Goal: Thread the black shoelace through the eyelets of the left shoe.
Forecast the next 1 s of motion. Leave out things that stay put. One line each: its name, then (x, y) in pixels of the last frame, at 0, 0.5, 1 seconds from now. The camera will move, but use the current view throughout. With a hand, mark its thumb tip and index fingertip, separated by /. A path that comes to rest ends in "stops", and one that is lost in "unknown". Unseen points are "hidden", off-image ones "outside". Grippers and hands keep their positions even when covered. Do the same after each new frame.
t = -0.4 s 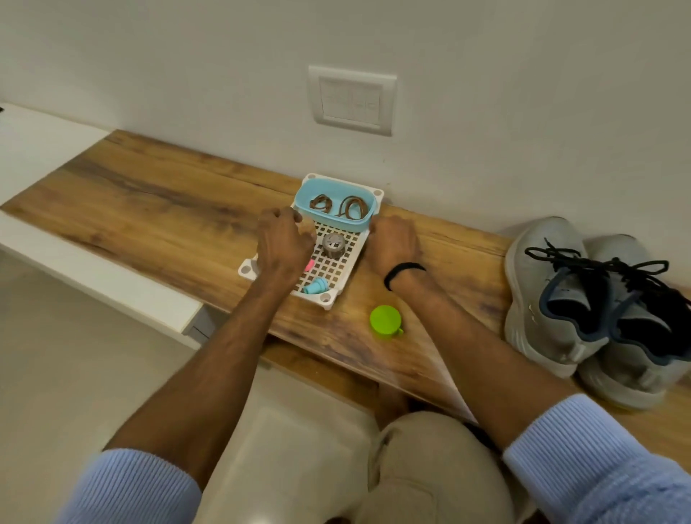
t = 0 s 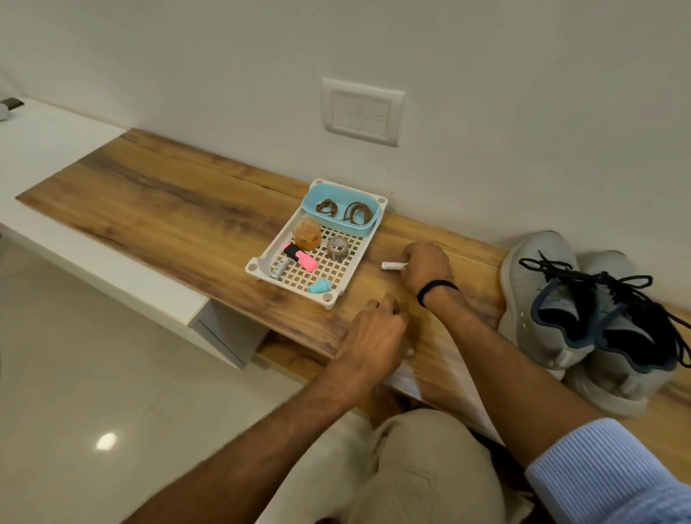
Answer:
round green tape measure: (378, 312) (370, 299) (299, 253)
small white tube: (395, 266) (343, 270) (343, 273)
left hand: (409, 341)/(403, 315) (379, 323)/(380, 293) (312, 269)/(296, 252)
right hand: (408, 262)/(404, 263) (352, 261)/(341, 257) (366, 257)/(356, 252)

